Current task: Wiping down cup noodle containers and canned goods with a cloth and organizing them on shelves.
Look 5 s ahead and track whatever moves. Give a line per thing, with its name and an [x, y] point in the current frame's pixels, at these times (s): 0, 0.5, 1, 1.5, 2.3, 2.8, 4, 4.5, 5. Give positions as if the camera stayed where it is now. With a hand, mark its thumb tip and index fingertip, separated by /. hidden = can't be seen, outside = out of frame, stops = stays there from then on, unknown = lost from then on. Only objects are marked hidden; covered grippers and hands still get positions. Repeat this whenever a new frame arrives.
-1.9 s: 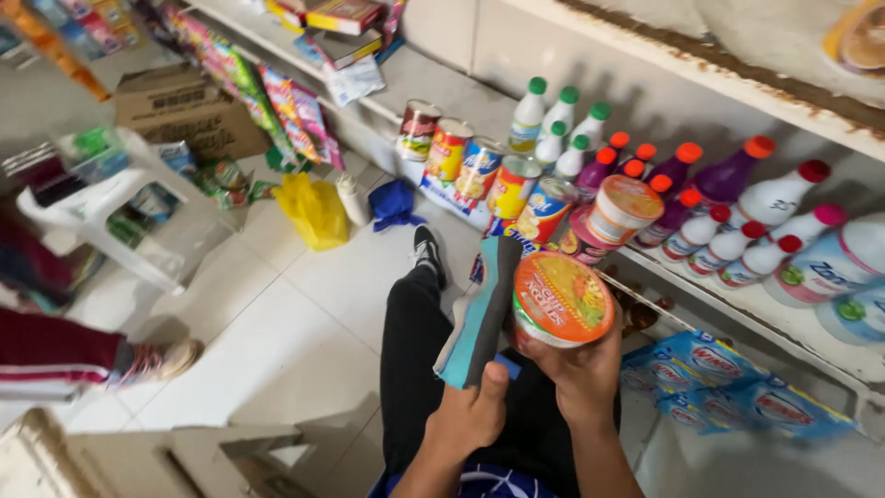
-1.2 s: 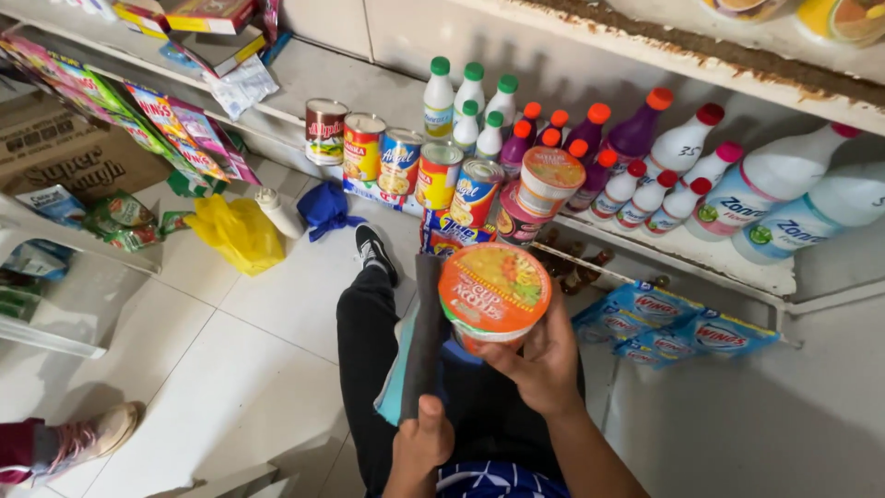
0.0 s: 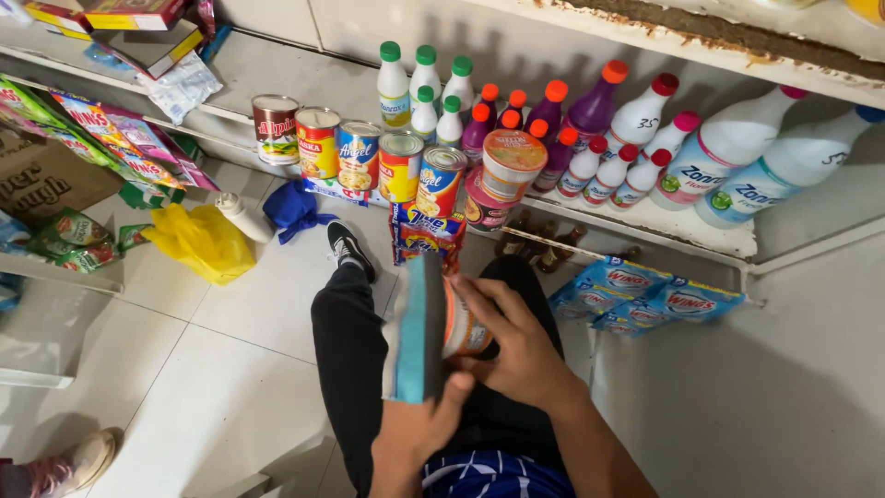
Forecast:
orange-lidded cup noodles: [466, 321] [489, 298] [506, 295] [528, 282] [541, 272] [549, 266] [554, 301] [540, 310] [559, 270]
teal and grey striped cloth: [416, 329] [441, 349] [429, 313] [446, 296] [445, 290] [478, 284] [468, 283] [467, 316] [458, 315]
left hand: [469, 371]/[441, 306] [496, 404]/[465, 316] [471, 347]/[452, 302] [497, 323]/[470, 258] [483, 315]/[471, 284] [540, 309]/[520, 232] [493, 301]/[497, 276] [508, 358]/[503, 298] [483, 356]/[479, 314]
right hand: [451, 365]/[454, 282] [480, 351]/[498, 269] [493, 346]/[531, 260] [507, 335]/[564, 253] [513, 325]/[585, 241] [521, 312]/[581, 239] [510, 352]/[572, 260] [494, 349]/[548, 254] [521, 312]/[579, 231]

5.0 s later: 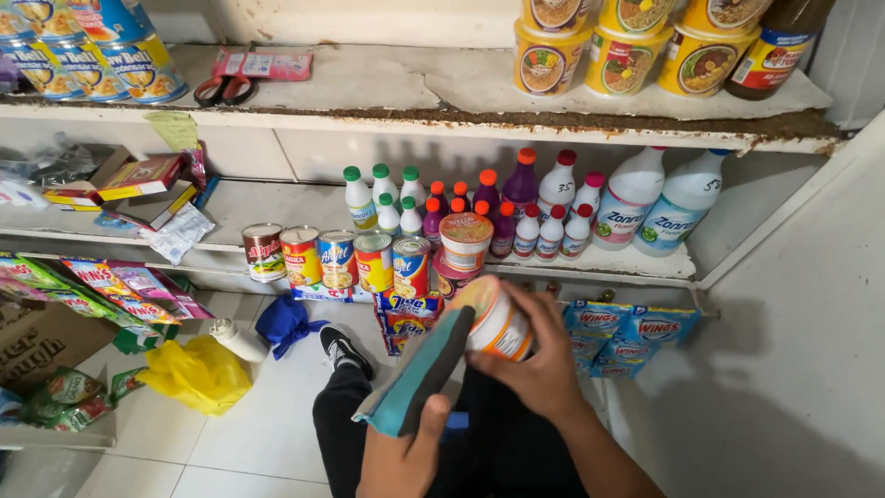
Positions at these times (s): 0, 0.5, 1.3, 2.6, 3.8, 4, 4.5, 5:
orange-lidded cup noodles: [495, 320] [490, 317] [464, 337] [493, 319] [479, 308] [479, 339] [476, 310] [483, 320]
teal and grey striped cloth: [418, 371] [405, 362] [394, 345] [426, 358] [414, 344] [420, 332] [421, 349] [417, 346]
left hand: [441, 399]/[438, 369] [419, 365]/[426, 334] [430, 347]/[412, 308] [478, 379]/[452, 314] [446, 363]/[428, 319] [470, 347]/[445, 292] [479, 367]/[452, 305] [469, 355]/[437, 298]
right hand: [472, 361]/[503, 286] [480, 357]/[509, 283] [447, 385]/[473, 302] [470, 365]/[513, 289] [471, 348]/[498, 280] [464, 378]/[462, 308] [476, 356]/[488, 291] [474, 362]/[498, 290]

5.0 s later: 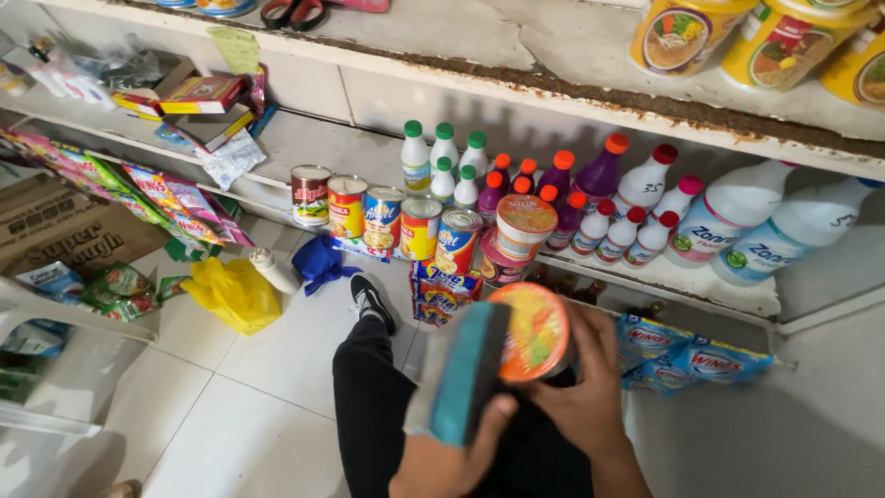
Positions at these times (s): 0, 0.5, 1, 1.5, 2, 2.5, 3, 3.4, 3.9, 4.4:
orange-lidded cup noodles: [534, 333] [511, 350] [510, 363] [542, 348] [498, 387] [505, 358] [509, 348] [474, 343] [486, 362] [492, 347]
teal and grey striped cloth: [460, 373] [438, 366] [446, 371] [449, 370] [424, 389] [434, 381] [447, 375] [420, 381] [416, 384] [427, 380]
left hand: [520, 397]/[493, 320] [488, 387]/[464, 333] [507, 399]/[472, 329] [461, 394]/[465, 378] [424, 421]/[433, 386] [435, 416]/[438, 391] [460, 423]/[454, 406] [450, 415]/[464, 379] [432, 402]/[442, 353] [454, 402]/[445, 331]
right hand: [515, 377]/[558, 304] [496, 399]/[528, 317] [481, 408]/[513, 327] [523, 403]/[565, 321] [496, 454]/[504, 349] [503, 417]/[524, 331] [475, 410]/[522, 340] [488, 391]/[519, 314] [496, 414]/[520, 311] [498, 389]/[520, 317]

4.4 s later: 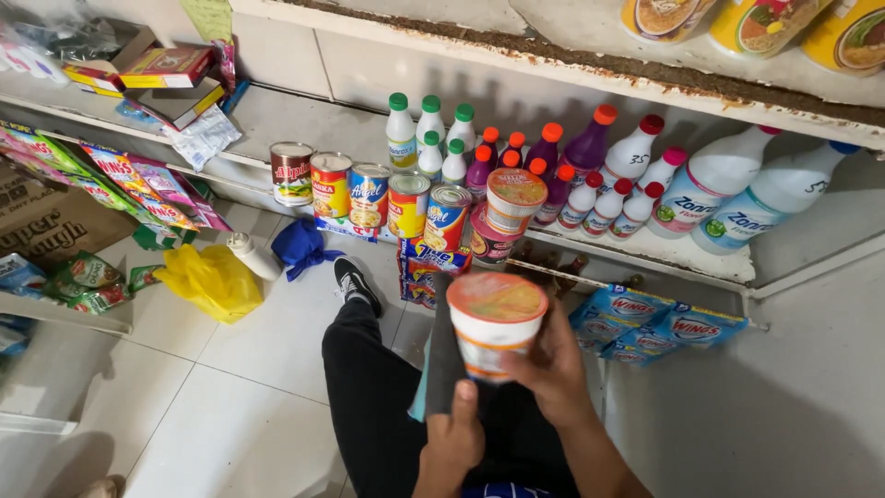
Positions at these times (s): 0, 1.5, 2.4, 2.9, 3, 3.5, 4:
orange-lidded cup noodles: [496, 324] [504, 298] [517, 321] [520, 308] [518, 311] [508, 307] [515, 297]
left hand: [469, 378]/[454, 308] [469, 382]/[464, 328] [476, 377]/[477, 324] [479, 371]/[475, 316] [479, 365]/[479, 316] [476, 370]/[475, 321] [479, 364]/[471, 306]
right hand: [505, 365]/[523, 293] [491, 356]/[523, 288] [564, 329]/[529, 304] [536, 330]/[534, 284] [548, 325]/[530, 295] [565, 304]/[525, 287] [506, 346]/[522, 300]

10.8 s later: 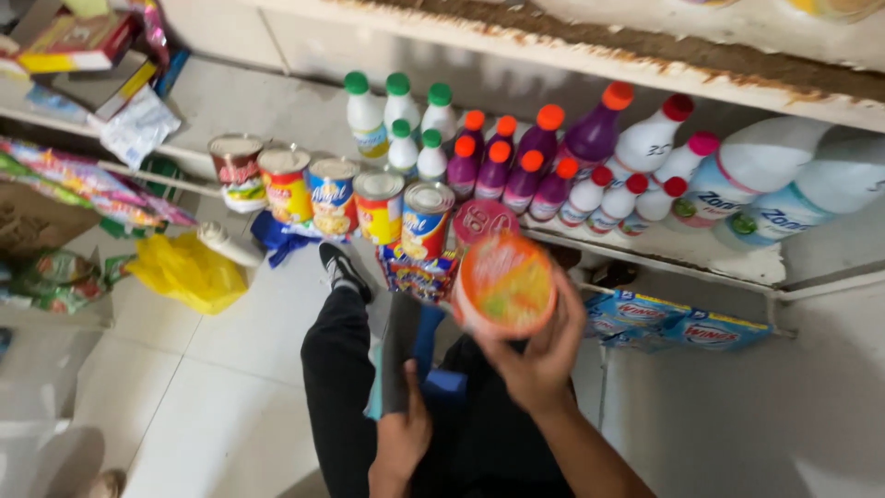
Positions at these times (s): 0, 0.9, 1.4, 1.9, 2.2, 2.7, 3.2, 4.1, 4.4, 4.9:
orange-lidded cup noodles: [506, 286] [425, 378] [409, 419] [442, 420] [428, 431] [433, 430] [435, 436] [459, 410] [463, 398] [466, 390]
teal and grey striped cloth: [396, 354] [351, 426] [324, 435] outside [347, 465] [346, 443] [343, 467] [314, 482] [348, 477] [329, 492]
left hand: [414, 371]/[413, 353] [367, 480]/[371, 392] [394, 484]/[353, 406] outside/[356, 445] outside/[374, 431] outside/[364, 420] outside/[366, 413] outside/[342, 428] outside/[374, 430] outside/[353, 425]
right hand: [482, 338]/[555, 280] [416, 428]/[466, 338] [409, 452]/[426, 381] [409, 463]/[440, 374] [403, 471]/[424, 385] outside/[444, 381] [405, 496]/[437, 387] [445, 477]/[490, 346] [443, 464]/[493, 348] [443, 449]/[501, 341]

